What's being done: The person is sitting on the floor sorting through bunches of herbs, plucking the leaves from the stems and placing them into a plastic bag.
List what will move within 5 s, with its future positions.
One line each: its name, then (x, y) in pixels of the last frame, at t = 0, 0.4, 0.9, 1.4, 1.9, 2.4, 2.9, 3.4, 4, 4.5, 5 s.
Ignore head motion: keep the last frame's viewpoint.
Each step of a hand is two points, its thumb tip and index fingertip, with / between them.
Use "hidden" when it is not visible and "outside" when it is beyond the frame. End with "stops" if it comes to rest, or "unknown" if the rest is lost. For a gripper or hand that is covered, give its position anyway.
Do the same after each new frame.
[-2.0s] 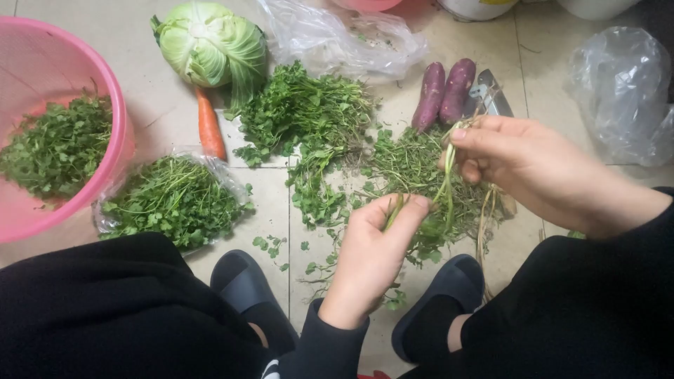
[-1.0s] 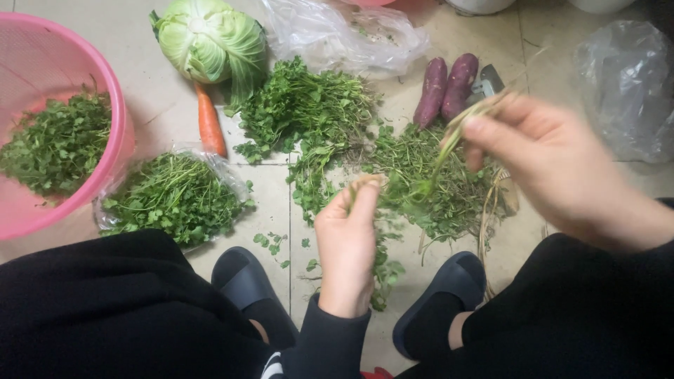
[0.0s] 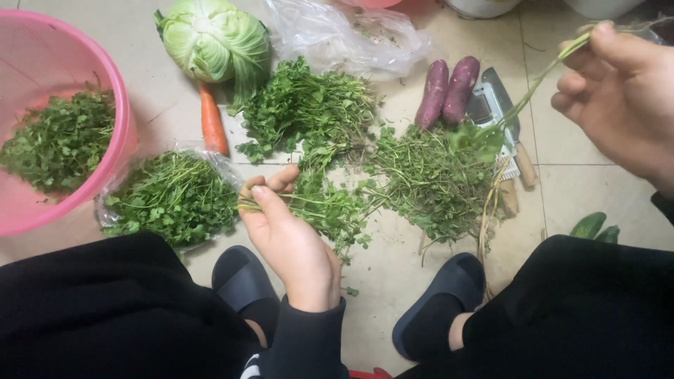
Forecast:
bunch of trimmed cilantro sprigs: (321, 211) (340, 224) (397, 228) (414, 224) (392, 229) (388, 240) (341, 217) (356, 233) (395, 231) (396, 230) (401, 264)
long cilantro stalk with root: (516, 108) (496, 118) (468, 183) (465, 192) (449, 184) (461, 163) (470, 134) (482, 137) (442, 179) (442, 184) (420, 207)
left hand: (257, 194)/(266, 179) (280, 181)/(285, 165) (427, 203)/(434, 191) (445, 223)/(449, 215) (414, 198)/(423, 197) (366, 176)/(373, 168) (284, 189)/(291, 182) (291, 175)/(310, 160) (427, 200)/(432, 186) (429, 210)/(435, 197) (403, 199)/(415, 194)
right hand: (606, 27)/(582, 40) (558, 53)/(552, 68) (483, 143)/(461, 162) (474, 156)/(452, 174) (469, 158)/(447, 169) (509, 94)/(497, 118) (550, 63)/(541, 80) (541, 70)/(535, 96) (468, 130)/(468, 156) (460, 146)/(448, 162) (439, 220)/(441, 215)

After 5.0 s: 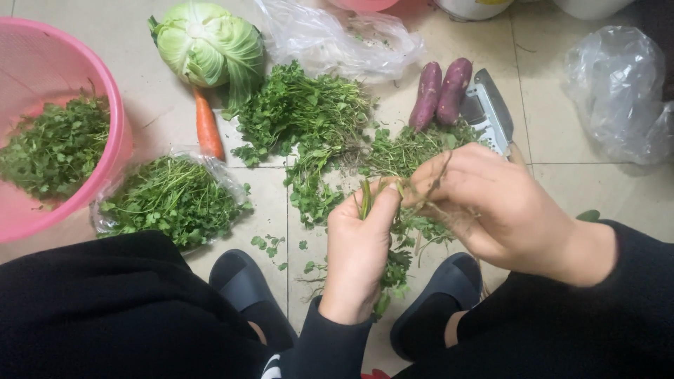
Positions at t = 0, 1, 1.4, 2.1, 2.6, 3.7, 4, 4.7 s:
bunch of trimmed cilantro sprigs: (390, 258) (381, 251) (374, 252) (338, 244) (320, 231) (330, 226) (353, 201) (365, 203)
long cilantro stalk with root: (405, 200) (421, 188) (420, 168) (335, 130) (310, 121) hidden hidden hidden
left hand: (390, 194)/(402, 189) (365, 174)/(375, 167) (330, 164)/(343, 154) (270, 163)/(276, 130) (239, 168)/(239, 144) (276, 170)/(283, 152) (384, 189)/(381, 169) (381, 201)/(382, 189)
right hand: (423, 212)/(426, 207) (515, 145)/(533, 109) (422, 243)/(392, 169) (424, 189)/(422, 199) (411, 177)/(398, 203) (425, 181)/(404, 164) (429, 185)/(409, 154) (431, 181)/(420, 171)

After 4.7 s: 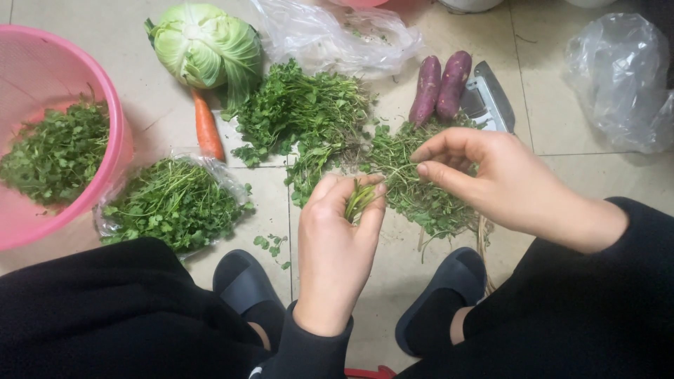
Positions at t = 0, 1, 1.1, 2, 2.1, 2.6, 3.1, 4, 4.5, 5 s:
bunch of trimmed cilantro sprigs: (360, 200) (364, 204) (354, 207) (250, 241) (227, 239) hidden hidden hidden hidden hidden
left hand: (377, 197)/(378, 185) (388, 205)/(387, 201) (374, 195)/(379, 186) (188, 217)/(201, 219) (168, 216)/(176, 216) (211, 187)/(163, 156) (201, 202)/(154, 168) (206, 239)/(217, 231) (210, 263)/(211, 240) (183, 248)/(174, 246)
right hand: (429, 175)/(417, 165) (415, 196)/(418, 193) (418, 191)/(417, 193) (497, 240)/(479, 184) (497, 239)/(476, 183) (483, 233)/(461, 179) (499, 254)/(481, 201) (507, 271)/(491, 258) unknown

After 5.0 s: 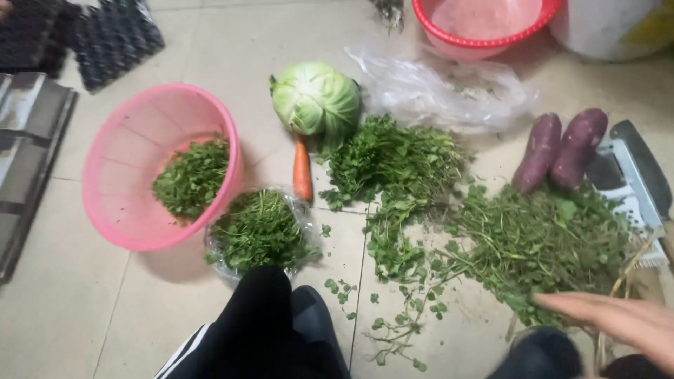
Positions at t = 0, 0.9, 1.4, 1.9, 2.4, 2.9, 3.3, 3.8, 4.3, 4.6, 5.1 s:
clear plastic bag of cilantro: (263, 234) (204, 265) (196, 262) (223, 257) (211, 266) (220, 265) (228, 252) (255, 247) stops
left hand: (267, 279)/(259, 273) (201, 317)/(198, 308) (222, 331)/(214, 329) (219, 335)/(221, 338) (191, 343)/(164, 318) (185, 320)/(130, 295) (187, 287)/(150, 266) (382, 355)/(391, 320) (386, 309)/(382, 303) (409, 320)/(403, 304) (394, 213)/(397, 211)

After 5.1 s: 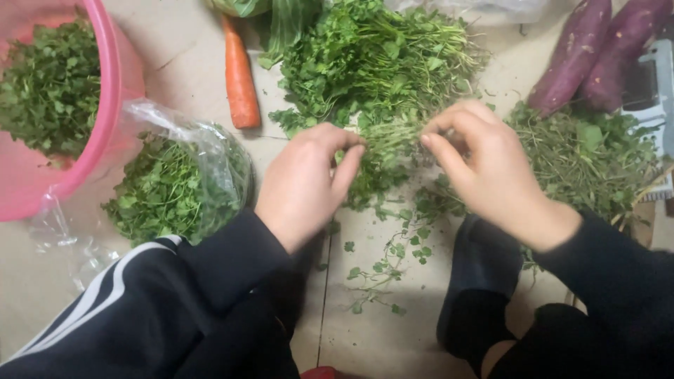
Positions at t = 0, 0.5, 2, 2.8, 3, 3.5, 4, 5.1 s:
thin cilantro sprig with root: hidden (377, 161) (339, 159) (353, 176) (352, 176) (350, 180) (348, 174) (336, 177)
left hand: (353, 153)/(358, 149) (357, 172)/(365, 168) (331, 149)/(352, 156) (306, 159)/(336, 165) (306, 161)/(339, 166) (309, 163)/(339, 170) (303, 159)/(337, 166) (298, 162)/(331, 170)
right hand: (428, 137)/(428, 136) (415, 165)/(410, 152) (412, 163)/(416, 150) (387, 163)/(361, 177) (374, 184)/(365, 198) (375, 189)/(375, 202) (380, 199)/(367, 194) (430, 147)/(416, 136)

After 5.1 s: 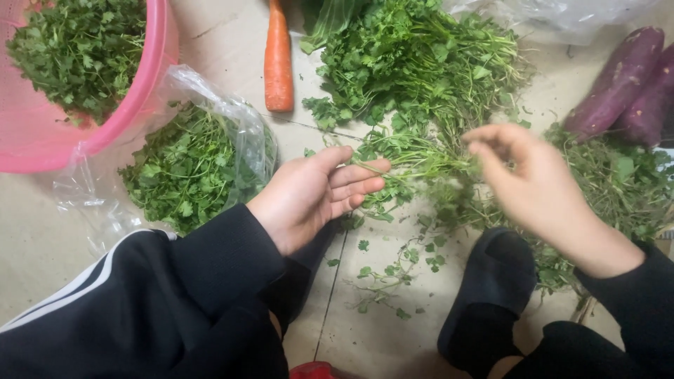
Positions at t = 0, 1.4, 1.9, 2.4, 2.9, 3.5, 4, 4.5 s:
thin cilantro sprig with root: (379, 173) (402, 191) (401, 184) (395, 191) (396, 195) (396, 201) (387, 205) (377, 203)
left hand: (344, 152)/(374, 165) (365, 150)/(381, 166) (369, 159)/(364, 153) (359, 149)/(355, 146) (360, 152)/(359, 151) (364, 159)/(367, 156) (364, 160)/(366, 159) (375, 169)/(375, 167)
right hand: (479, 154)/(464, 140) (429, 195)/(394, 186) (422, 187)/(405, 192) (425, 197)/(409, 204) (411, 220)/(427, 230) (409, 207)/(395, 208) (411, 234)/(420, 242) (395, 218)/(387, 225)

